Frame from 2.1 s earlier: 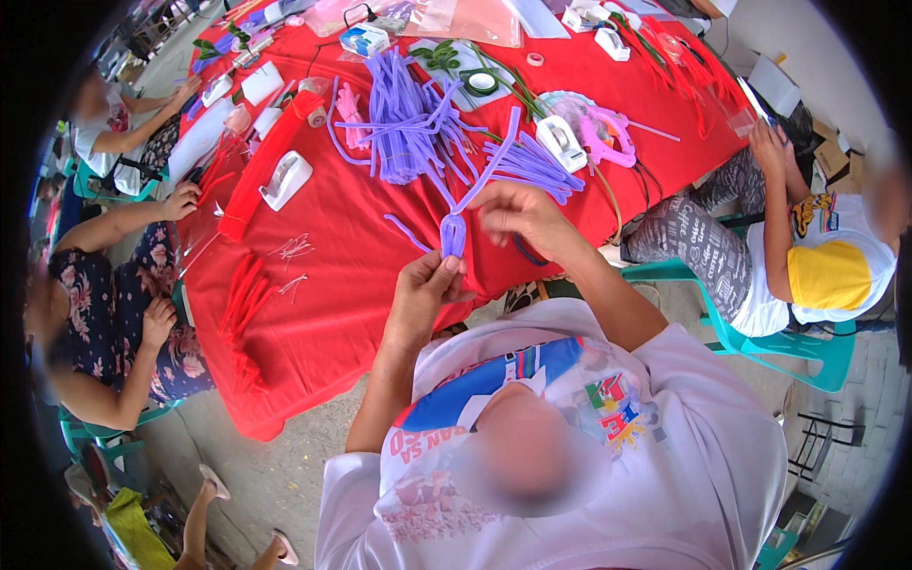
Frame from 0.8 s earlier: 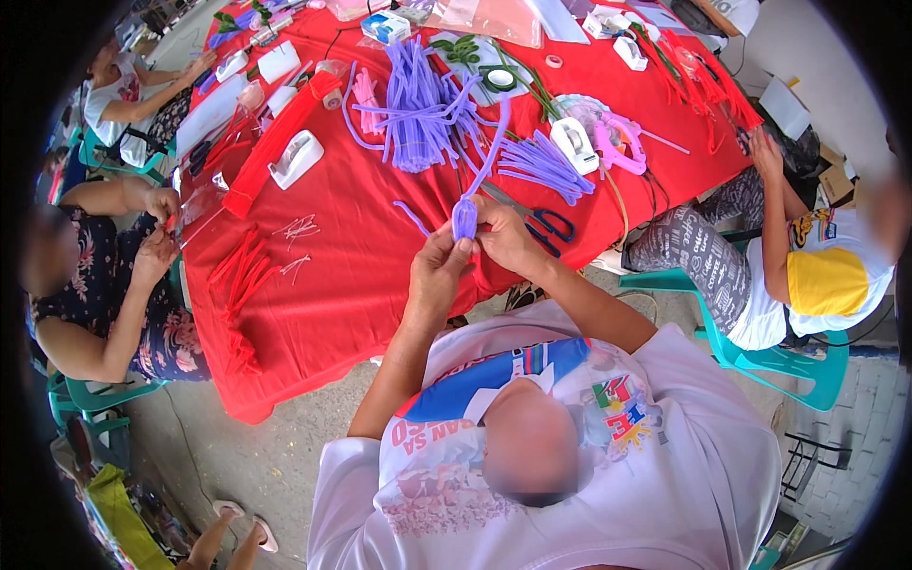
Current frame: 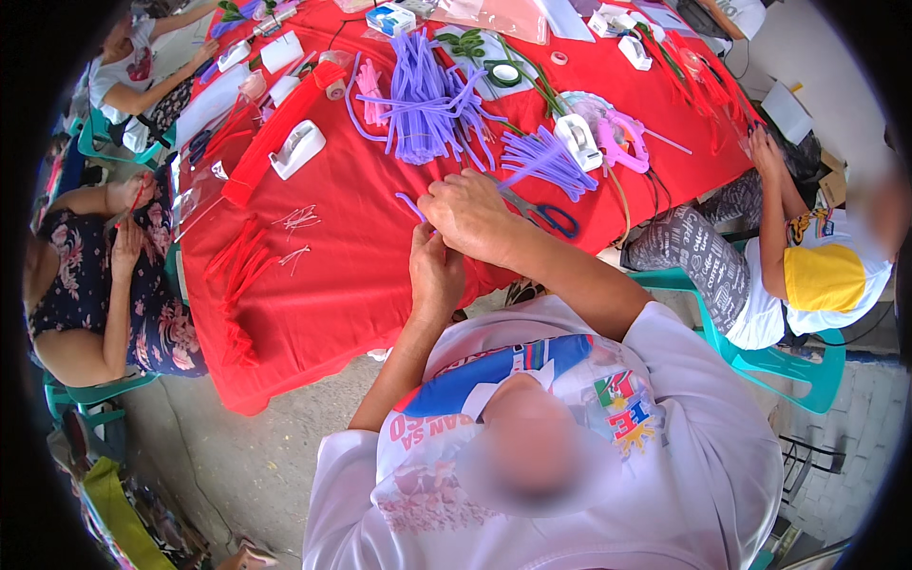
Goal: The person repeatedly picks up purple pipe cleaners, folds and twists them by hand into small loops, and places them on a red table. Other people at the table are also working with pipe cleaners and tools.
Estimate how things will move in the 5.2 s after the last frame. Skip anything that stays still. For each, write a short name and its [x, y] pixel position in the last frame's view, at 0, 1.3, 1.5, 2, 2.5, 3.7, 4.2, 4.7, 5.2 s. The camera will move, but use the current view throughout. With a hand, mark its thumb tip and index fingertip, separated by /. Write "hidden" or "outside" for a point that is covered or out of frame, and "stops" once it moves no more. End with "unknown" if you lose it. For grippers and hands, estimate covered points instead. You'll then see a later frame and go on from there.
left hand: [456, 242]/[456, 230] [465, 233]/[460, 235] [465, 231]/[461, 235] [469, 236]/[467, 239] [470, 234]/[468, 237] [468, 231]/[480, 237] [458, 228]/[469, 228] [457, 226]/[460, 228] [451, 228]/[443, 221]
right hand: [440, 221]/[436, 214] [465, 201]/[459, 195] [468, 202]/[465, 195] [466, 196]/[465, 194] [470, 196]/[468, 198] [476, 208]/[477, 211] [468, 214]/[472, 212] [459, 220]/[471, 218] [464, 210]/[464, 208]

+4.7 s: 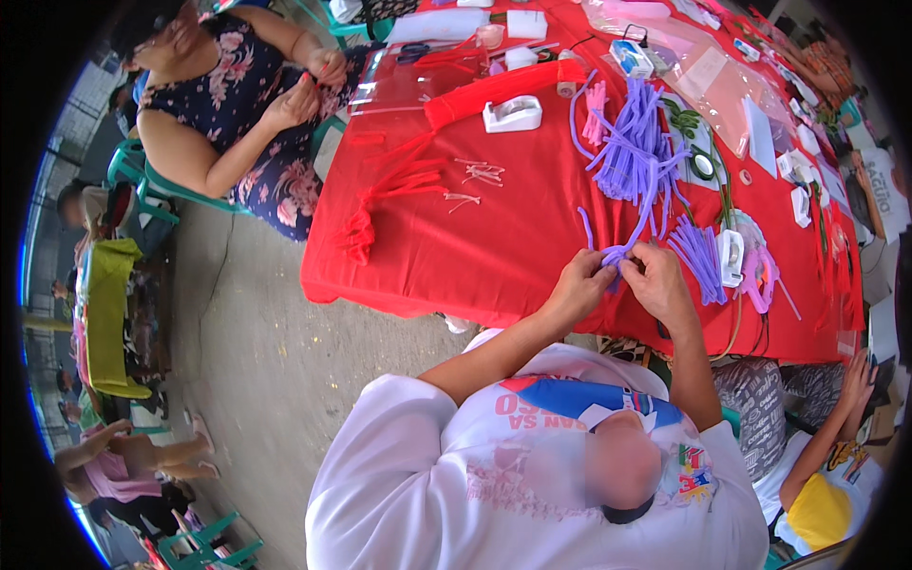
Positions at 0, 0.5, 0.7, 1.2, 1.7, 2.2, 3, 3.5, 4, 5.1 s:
left hand: [612, 265]/[611, 268] [610, 263]/[605, 253] [613, 265]/[608, 255] [610, 269]/[605, 260] [608, 267]/[606, 255] [617, 276]/[609, 269] [619, 281]/[612, 275] [617, 282]/[612, 274] [605, 268]/[601, 273] [603, 263]/[607, 265]
right hand: [623, 261]/[631, 266] [628, 256]/[628, 254] [627, 254]/[627, 251] [622, 260]/[615, 247] [617, 261]/[618, 250] [624, 269]/[626, 269] [626, 262]/[623, 263] [627, 262]/[626, 263] [614, 258]/[617, 257] [616, 268]/[616, 260]

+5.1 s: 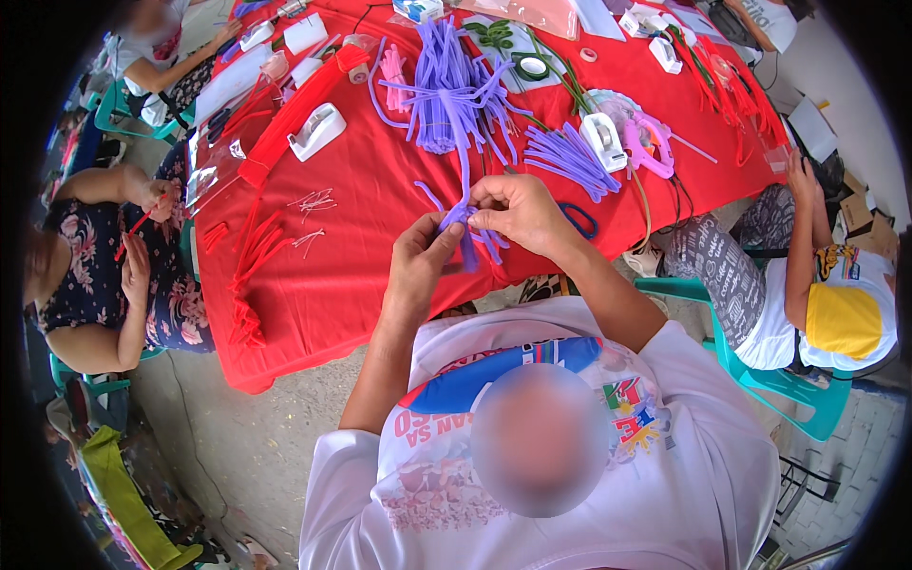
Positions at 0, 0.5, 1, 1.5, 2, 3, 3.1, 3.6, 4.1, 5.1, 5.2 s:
purple pipe cleaner petal piece: [462, 215] [458, 210] [452, 207] [447, 209] [455, 219] [462, 218] [462, 219] [458, 220] [457, 217] [409, 237] [413, 247]
left hand: [454, 223]/[462, 220] [455, 218]/[455, 213] [451, 220]/[452, 211] [450, 219]/[447, 210] [449, 229]/[453, 221] [457, 226]/[451, 226] [457, 227]/[452, 227] [434, 211]/[441, 208] [450, 221]/[451, 227] [404, 246]/[396, 238] [404, 251]/[398, 243]
right hand: [473, 218]/[469, 210] [469, 215]/[464, 204] [472, 220]/[462, 203] [463, 218]/[453, 202] [464, 216]/[461, 210] [469, 218]/[469, 214] [468, 220]/[469, 216] [468, 224]/[463, 216] [471, 217]/[471, 211] [418, 240]/[420, 249] [424, 257]/[429, 264]

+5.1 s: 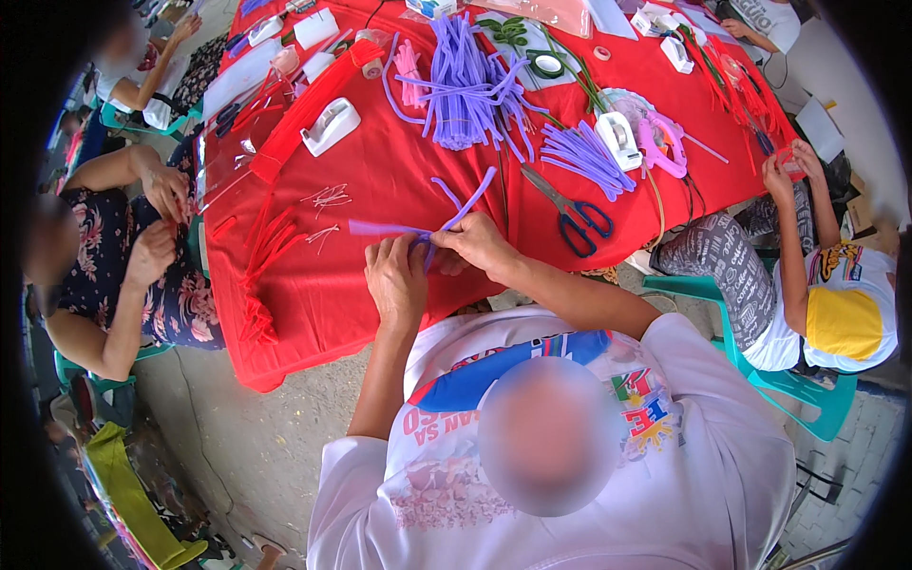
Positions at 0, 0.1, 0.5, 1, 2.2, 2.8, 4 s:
purple pipe cleaner petal piece: [426, 239] [430, 249] [432, 250] [431, 254] [454, 246] [450, 230] [465, 239]
left hand: [421, 248]/[412, 240] [421, 253]/[414, 245] [425, 256]/[418, 251] [423, 257]/[419, 251] [446, 248]/[453, 243] [438, 237]/[433, 213] [456, 243]/[465, 237]
right hand: [434, 242]/[437, 251] [441, 259]/[445, 266] [445, 246]/[444, 242] [443, 245]/[440, 241] [464, 242]/[447, 220] [465, 243]/[475, 230] [479, 228]/[483, 226]

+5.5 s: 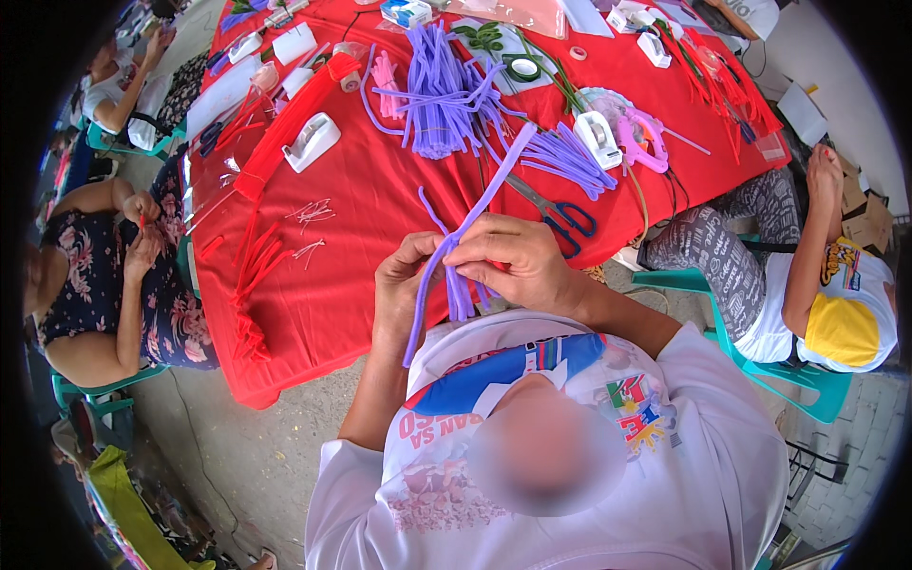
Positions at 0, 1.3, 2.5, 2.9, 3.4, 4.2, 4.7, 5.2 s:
purple pipe cleaner petal piece: [450, 248] [458, 238] [463, 240] [533, 194] [630, 189] [612, 191] [589, 187] [578, 186]
left hand: [445, 256]/[445, 239] [447, 246]/[453, 241] [458, 243]/[459, 246] [532, 200]/[529, 202] [630, 195]/[628, 199] [614, 193]/[611, 196] [587, 193]/[584, 190] [575, 194]/[576, 193]
right hand: [461, 270]/[452, 258] [470, 242]/[474, 236] [470, 241]/[474, 234] [543, 201]/[547, 200] [631, 191]/[630, 192] [620, 194]/[618, 196] [596, 189]/[595, 191] [585, 188]/[585, 187]

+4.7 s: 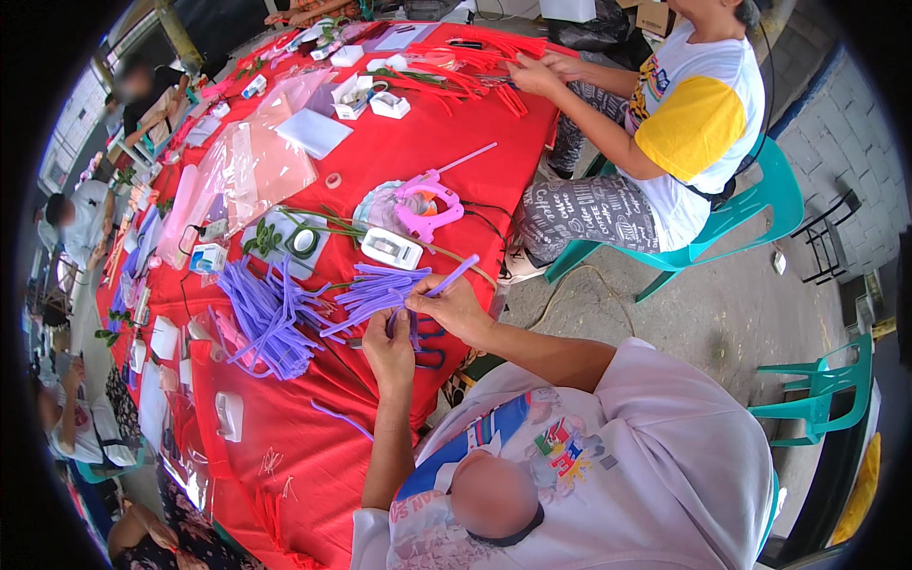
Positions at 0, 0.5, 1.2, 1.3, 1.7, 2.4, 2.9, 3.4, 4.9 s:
purple pipe cleaner petal piece: [403, 304] [396, 310] [382, 333] [372, 343] [356, 372] [358, 377] [348, 397] [329, 420] [339, 424]
left hand: [404, 312]/[402, 309] [400, 318]/[402, 314] [382, 345]/[387, 334] [374, 353]/[379, 342] [348, 383]/[356, 378] [350, 389]/[355, 387] [353, 412]/[354, 403] [336, 434]/[342, 422] [339, 429]/[327, 430]
right hand: [409, 300]/[411, 301] [402, 307]/[402, 305] [383, 327]/[385, 325] [375, 338]/[375, 334] [366, 371]/[364, 365] [369, 385]/[364, 380] [355, 403]/[356, 397] [332, 425]/[329, 414] [341, 421]/[337, 417]

